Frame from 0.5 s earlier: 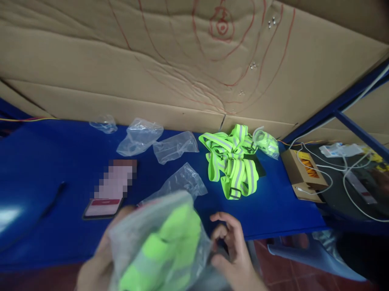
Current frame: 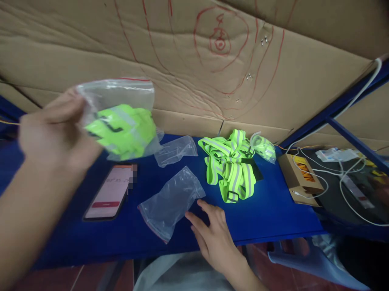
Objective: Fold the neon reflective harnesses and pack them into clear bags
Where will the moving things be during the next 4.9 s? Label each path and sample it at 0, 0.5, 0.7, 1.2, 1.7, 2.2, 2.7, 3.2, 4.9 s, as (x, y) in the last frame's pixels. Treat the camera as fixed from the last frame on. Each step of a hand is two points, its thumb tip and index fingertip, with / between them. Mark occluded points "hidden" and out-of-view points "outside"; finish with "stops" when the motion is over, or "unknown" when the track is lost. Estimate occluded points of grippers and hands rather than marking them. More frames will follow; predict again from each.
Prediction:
clear zip bag with red seal: (171, 203) (171, 203) (171, 203) (194, 217) (191, 224) (214, 183) (213, 175) (206, 190) (151, 137)
right hand: (202, 229)/(187, 217) (206, 214)/(204, 200) (209, 206)/(216, 187) (211, 206)/(203, 202) (221, 201)/(217, 201) (243, 165)/(242, 162) (241, 159)/(241, 160) (234, 161)/(235, 160) (236, 163)/(240, 155)

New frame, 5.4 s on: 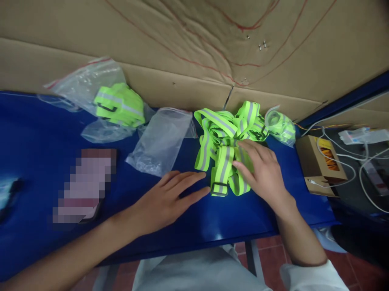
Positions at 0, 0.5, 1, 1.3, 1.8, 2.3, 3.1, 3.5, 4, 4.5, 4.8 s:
neon reflective harness with black buckle: (230, 167) (208, 171) (208, 172) (209, 172) (209, 172) (207, 174) (223, 168) (209, 168) (208, 177) (194, 199) (222, 210)
neon reflective harness: (216, 129) (206, 126) (199, 125) (202, 124) (200, 126) (209, 133) stops
left hand: (185, 193)/(206, 188) (185, 191)/(205, 180) (183, 193)/(205, 182) (184, 193)/(206, 182) (184, 193)/(206, 182) (177, 183)/(192, 171) unknown
right hand: (233, 163)/(235, 144) (215, 157)/(217, 161) (197, 104)/(211, 117) (203, 101)/(214, 116) (198, 112)/(207, 122) (220, 186)/(216, 165) (286, 172)/(248, 141) (241, 166)/(235, 146) (245, 168)/(255, 131) (230, 191)/(223, 171) (275, 232)/(246, 193)

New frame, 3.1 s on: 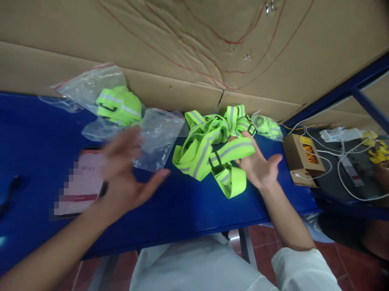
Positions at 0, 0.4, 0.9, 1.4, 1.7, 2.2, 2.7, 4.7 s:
neon reflective harness with black buckle: (216, 160) (203, 160) (203, 168) (190, 183) (214, 194) (217, 193) (206, 165) (182, 113)
right hand: (268, 160)/(237, 137) (232, 159)/(227, 143) (236, 160)/(243, 128) (223, 181)/(216, 163) (261, 213)/(236, 181) (240, 175)/(236, 142) (212, 124)/(206, 108) outside/(345, 132)

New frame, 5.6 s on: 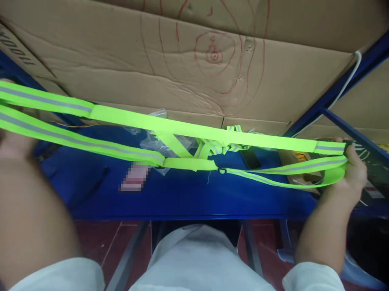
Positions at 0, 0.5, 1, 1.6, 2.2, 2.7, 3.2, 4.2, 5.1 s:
neon reflective harness with black buckle: (191, 147) (194, 159) (198, 165) (204, 157) (198, 158) (206, 155) (214, 154) (215, 152) (225, 159)
right hand: (353, 146)/(326, 139) (258, 179)/(263, 164) unknown

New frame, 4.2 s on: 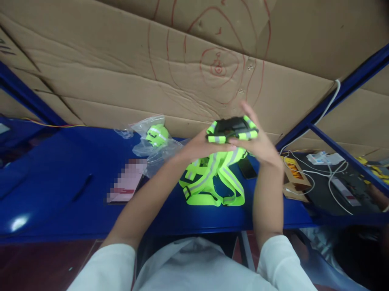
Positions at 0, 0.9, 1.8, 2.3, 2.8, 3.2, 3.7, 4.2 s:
neon reflective harness with black buckle: (219, 162) (227, 169) (222, 170) (223, 154) (223, 148) (223, 145) (233, 141) (220, 138)
left hand: (238, 149)/(237, 128) (244, 169)/(248, 159) (234, 152)/(248, 162) (238, 159)/(233, 161) (230, 167)/(235, 163) (227, 161)/(228, 160) (229, 169)/(231, 160) (228, 158)/(226, 152)
right hand: (228, 142)/(235, 108) (240, 136)/(239, 135) (234, 136)/(244, 146) (236, 127)/(234, 128) (233, 127)/(232, 133) (237, 124)/(238, 131) (244, 122)/(235, 133) (214, 147)/(217, 126)

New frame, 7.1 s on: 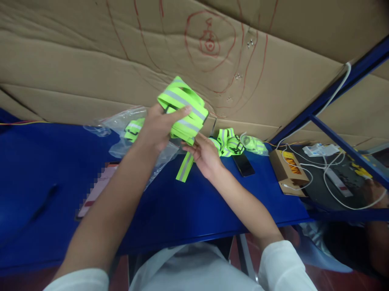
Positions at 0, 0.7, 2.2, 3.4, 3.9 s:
clear zip bag with red seal: (163, 158) (163, 158) (177, 174) (172, 168) (172, 175)
neon reflective harness with black buckle: (184, 111) (206, 116) (220, 182) (214, 177) (213, 183)
left hand: (195, 107)/(191, 102) (211, 122)/(210, 111) (203, 197)/(206, 165) (199, 184)/(206, 165) (204, 186)/(201, 158)
right hand: (192, 130)/(188, 133) (204, 119)/(217, 99) (211, 180)/(210, 169) (211, 174)/(212, 164) (210, 176)/(213, 167)

